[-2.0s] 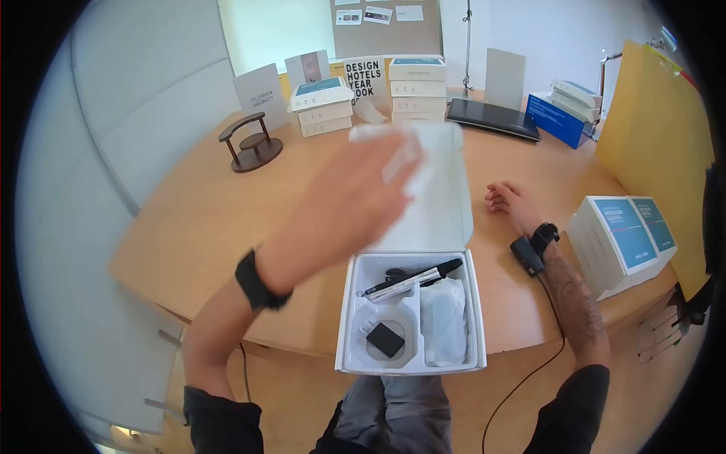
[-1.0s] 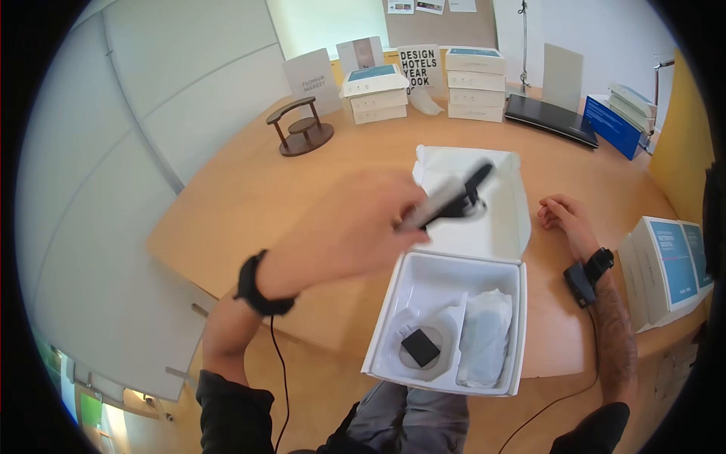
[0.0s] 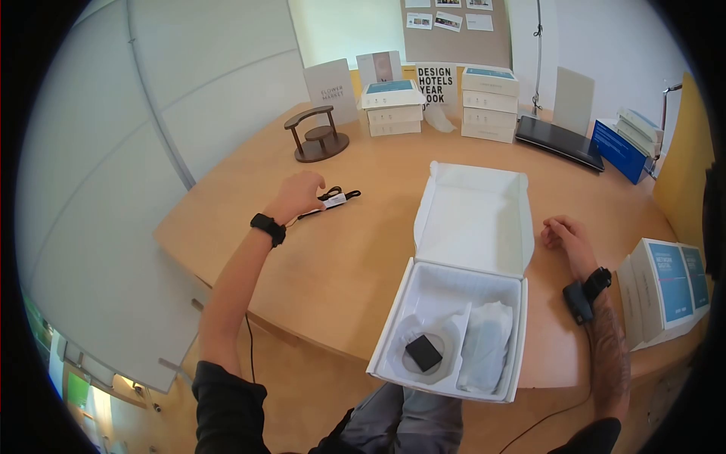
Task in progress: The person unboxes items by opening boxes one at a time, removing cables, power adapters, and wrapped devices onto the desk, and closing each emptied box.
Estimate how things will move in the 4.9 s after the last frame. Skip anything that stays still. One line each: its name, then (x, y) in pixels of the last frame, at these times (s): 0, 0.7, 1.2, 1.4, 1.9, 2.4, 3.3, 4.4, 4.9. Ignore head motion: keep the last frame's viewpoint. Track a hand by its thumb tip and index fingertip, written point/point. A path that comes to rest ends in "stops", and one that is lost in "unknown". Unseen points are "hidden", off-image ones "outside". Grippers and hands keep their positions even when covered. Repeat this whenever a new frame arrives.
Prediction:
black strap and wrapped cable bundle: (331, 199) (314, 207) stops
black power adapter: (423, 353) (429, 361) (333, 220) (327, 220) stops
radio wrapped in white plastic: (484, 347) (484, 347) (484, 347) (484, 347) (489, 351) (512, 348) (414, 222) (346, 189) (346, 189)
left hand: (322, 207)/(319, 191) (414, 369)/(434, 348) (337, 231)/(335, 214) (331, 228)/(330, 210) (473, 365)/(487, 319) (485, 371)/(504, 346) (424, 252)/(405, 166) (392, 192)/(379, 157) (429, 223)/(427, 245)
right hand: (553, 222)/(545, 226) (552, 220)/(543, 225) (553, 219)/(544, 224) (554, 221)/(545, 225) (553, 219)/(543, 223) (552, 220)/(543, 225) (552, 222)/(544, 226) (553, 223)/(544, 227) (538, 239)/(520, 255)

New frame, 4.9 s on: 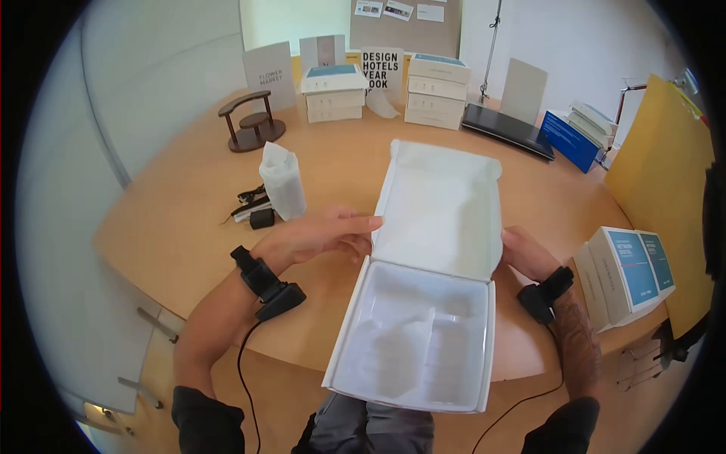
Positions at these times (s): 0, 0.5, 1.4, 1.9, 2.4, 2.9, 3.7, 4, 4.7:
white and teal radio box: (422, 301) (432, 250) (443, 291) (432, 295) (431, 297) (428, 292) stops
left hand: (379, 218)/(376, 240) (376, 247)/(391, 204) (375, 235)/(393, 221) (376, 267)/(386, 220) (356, 378)/(378, 348) (368, 379)/(375, 336) (440, 380)/(442, 329) (421, 386)/(440, 331) (439, 387)/(441, 332)
right hand: (496, 229)/(476, 246) (489, 251)/(483, 209) (497, 242)/(469, 231) (476, 259)/(462, 221) (477, 262)/(462, 223) (477, 263)/(462, 221) (469, 291)/(454, 242) (469, 288)/(455, 244) (472, 290)/(457, 247)

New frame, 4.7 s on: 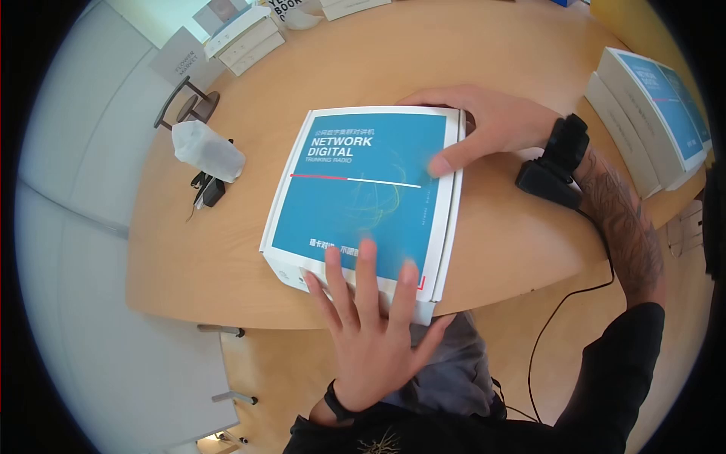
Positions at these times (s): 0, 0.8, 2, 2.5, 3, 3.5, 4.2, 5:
white and teal radio box: (363, 207) (376, 216) (151, 259) (163, 190) stops
white and teal radio box: (652, 108) (652, 108) (652, 108) (652, 108) (652, 108) (655, 112) (612, 100) (409, 182)
left hand: (444, 316)/(400, 254) (486, 304)/(490, 276) (157, 288)/(133, 267) (181, 215)/(150, 188) (440, 232)/(499, 152) (655, 166)/(695, 133) (604, 194)/(652, 154) (330, 323)/(330, 281)
right hand: (432, 176)/(404, 123) (444, 181)/(410, 137) (429, 156)/(395, 144) (423, 152)/(395, 142) (421, 147)/(398, 144) (422, 122)/(401, 135) (458, 53)/(414, 82) (430, 79)/(418, 99)

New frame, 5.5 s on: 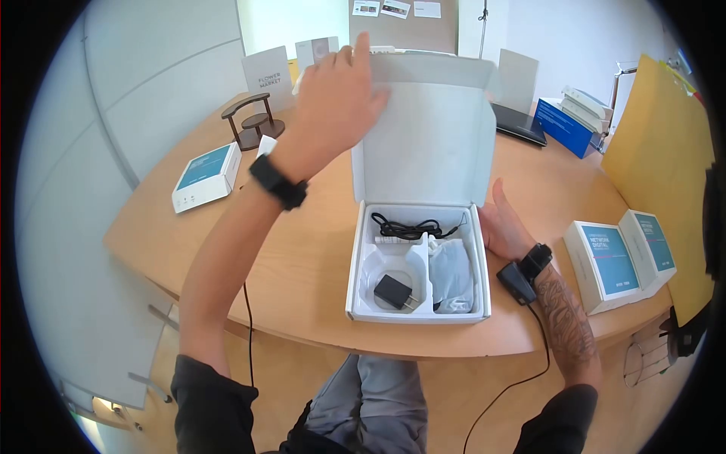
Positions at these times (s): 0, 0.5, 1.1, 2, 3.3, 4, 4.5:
black strap and wrapped cable bundle: (411, 229) (424, 231) (329, 132) (248, 188) stops
radio wrapped in white plastic: (451, 276) (451, 276) (451, 276) (451, 276) (456, 279) (452, 278) (296, 201)
left hand: (381, 85)/(360, 57) (395, 247)/(398, 234) (316, 149)/(312, 136) (330, 217)/(334, 200) (444, 291)/(438, 246) (454, 302)/(454, 280) (301, 205)/(295, 186)
right hand: (481, 188)/(447, 196) (460, 219)/(445, 208) (461, 225)/(448, 209) stops

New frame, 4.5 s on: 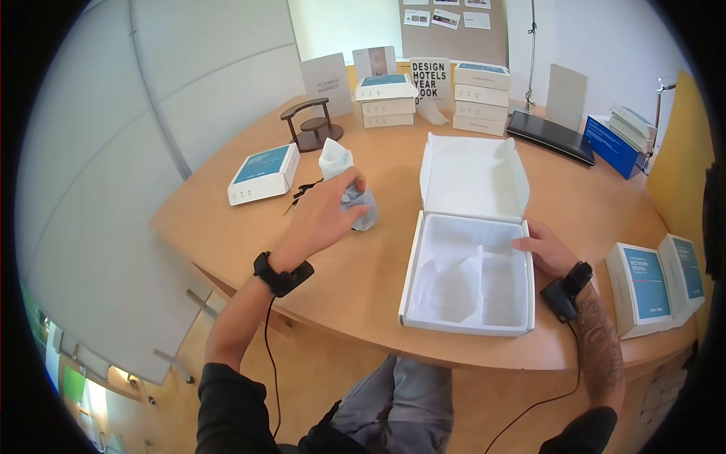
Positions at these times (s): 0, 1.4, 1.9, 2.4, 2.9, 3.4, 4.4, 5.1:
white and teal radio box: (470, 247) (468, 248) (463, 274) (463, 274) (250, 127) (260, 153) stops
white and teal radio box: (640, 288) (640, 288) (640, 288) (640, 288) (640, 288) (640, 288) (630, 283) (517, 316)
left hand: (363, 208)/(358, 190) (415, 225)/(426, 197) (432, 242)/(438, 209) (440, 319)/(471, 289) (231, 158)/(232, 129) (241, 185)/(248, 154) (274, 269)/(275, 242) (273, 268)/(274, 243)
right hand: (512, 242)/(499, 223) (533, 214)/(506, 211) (519, 233)/(502, 219) (525, 233)/(499, 225) (526, 218)/(495, 223) (521, 225)/(494, 226) (632, 291)/(646, 266) (503, 380)/(516, 331)

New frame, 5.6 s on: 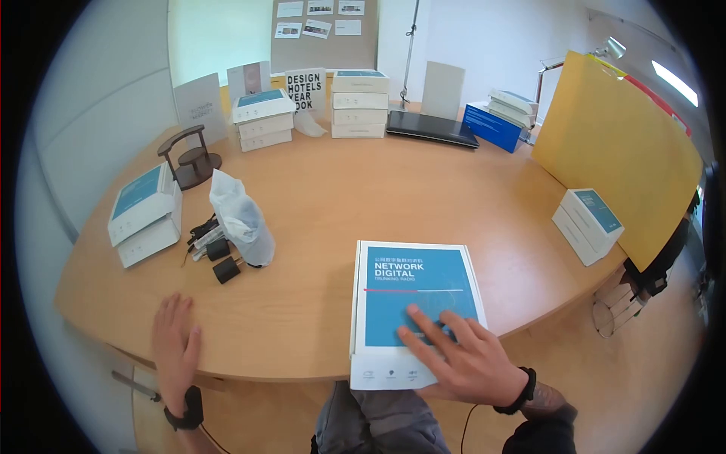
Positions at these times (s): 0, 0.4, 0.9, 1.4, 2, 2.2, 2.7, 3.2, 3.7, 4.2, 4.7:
white and teal radio box: (415, 309) (410, 295) (411, 268) stops
black strap and wrapped cable bundle: hidden hidden (397, 264) (397, 264) (411, 261) (412, 262) (250, 136) (202, 210) (214, 228) (214, 228) hidden
black power adapter: hidden (390, 307) (390, 307) (390, 307) (390, 307) (390, 307) (390, 307) (390, 307) (390, 307) (296, 283) (216, 255)
right hand: (424, 379)/(411, 332) (484, 263)/(459, 233) (430, 177)/(445, 148) (448, 176)/(425, 178) stops

